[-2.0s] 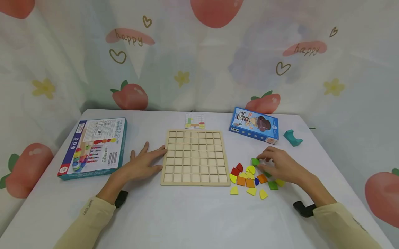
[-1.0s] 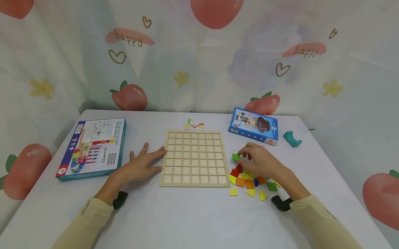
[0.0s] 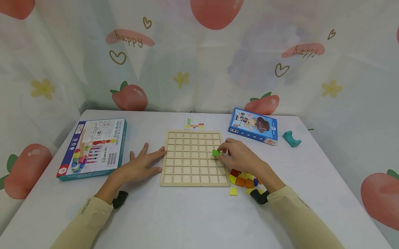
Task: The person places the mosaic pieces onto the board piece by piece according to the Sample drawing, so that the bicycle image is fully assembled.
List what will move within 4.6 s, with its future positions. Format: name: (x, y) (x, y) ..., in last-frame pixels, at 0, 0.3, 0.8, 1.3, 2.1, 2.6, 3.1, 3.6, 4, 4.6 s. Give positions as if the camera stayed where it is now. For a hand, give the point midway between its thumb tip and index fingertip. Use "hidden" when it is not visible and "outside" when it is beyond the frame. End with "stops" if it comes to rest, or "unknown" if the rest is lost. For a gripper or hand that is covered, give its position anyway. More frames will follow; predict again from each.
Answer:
green square tile: (216, 153) (210, 152) (200, 150) (191, 149) (181, 146) stops
right hand: (225, 156) (218, 154) (208, 152) (200, 151) (190, 147) (188, 148) (187, 147) (187, 148) (189, 147) (206, 146)

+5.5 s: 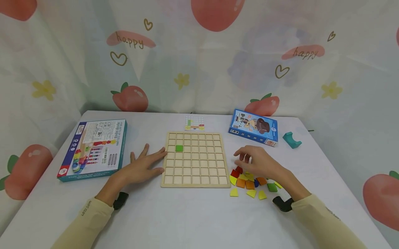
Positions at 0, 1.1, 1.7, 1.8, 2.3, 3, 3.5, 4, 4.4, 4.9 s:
green square tile: (268, 175) (268, 175) (268, 175) (268, 175) (268, 174) (267, 174) (265, 171) (253, 165) (243, 162) (227, 159)
right hand: (242, 160) (273, 170) (275, 175) (274, 175) (274, 175) (275, 175) (273, 173) (262, 168) (252, 165) (237, 162)

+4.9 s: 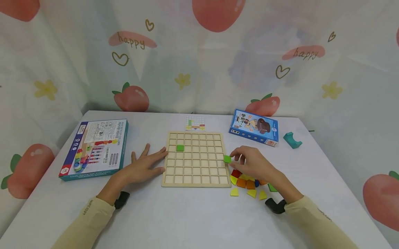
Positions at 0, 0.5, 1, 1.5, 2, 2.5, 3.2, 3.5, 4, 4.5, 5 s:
green square tile: (228, 159) (214, 158) (201, 156) (191, 157) (185, 156) (182, 155) stops
right hand: (238, 162) (224, 160) (211, 158) (201, 158) (195, 156) (191, 155) (189, 155) (189, 155) (190, 155) (197, 157) (213, 158)

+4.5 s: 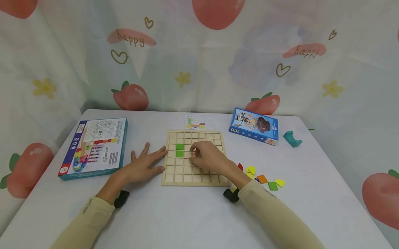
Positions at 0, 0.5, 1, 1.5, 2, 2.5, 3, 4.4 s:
yellow trapezoid tile: (250, 170) (250, 170) (250, 170) (250, 170) (250, 170) (250, 170) (251, 169) (242, 163)
right hand: (197, 155) (213, 157) (227, 160) (239, 160) (250, 162) (257, 167) (258, 172) (248, 165)

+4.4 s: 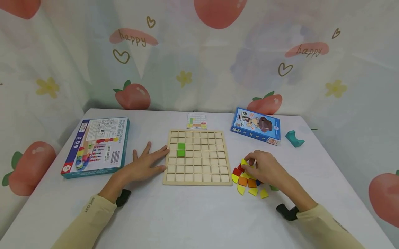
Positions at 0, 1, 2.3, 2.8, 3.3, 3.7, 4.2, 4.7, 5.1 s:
yellow trapezoid tile: (244, 163) (224, 156) (204, 150) (197, 148) (192, 145) stops
right hand: (250, 165) (231, 158) (209, 152) (203, 149) (198, 146) stops

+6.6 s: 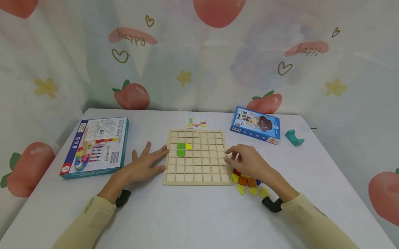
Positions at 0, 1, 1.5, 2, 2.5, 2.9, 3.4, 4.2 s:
green square tile: (275, 185) (275, 185) (275, 185) (275, 185) (275, 185) (275, 185) (275, 182) (250, 171)
right hand: (233, 158) (265, 174) (278, 183) (282, 186) (282, 187) (282, 187) (282, 185) (258, 174)

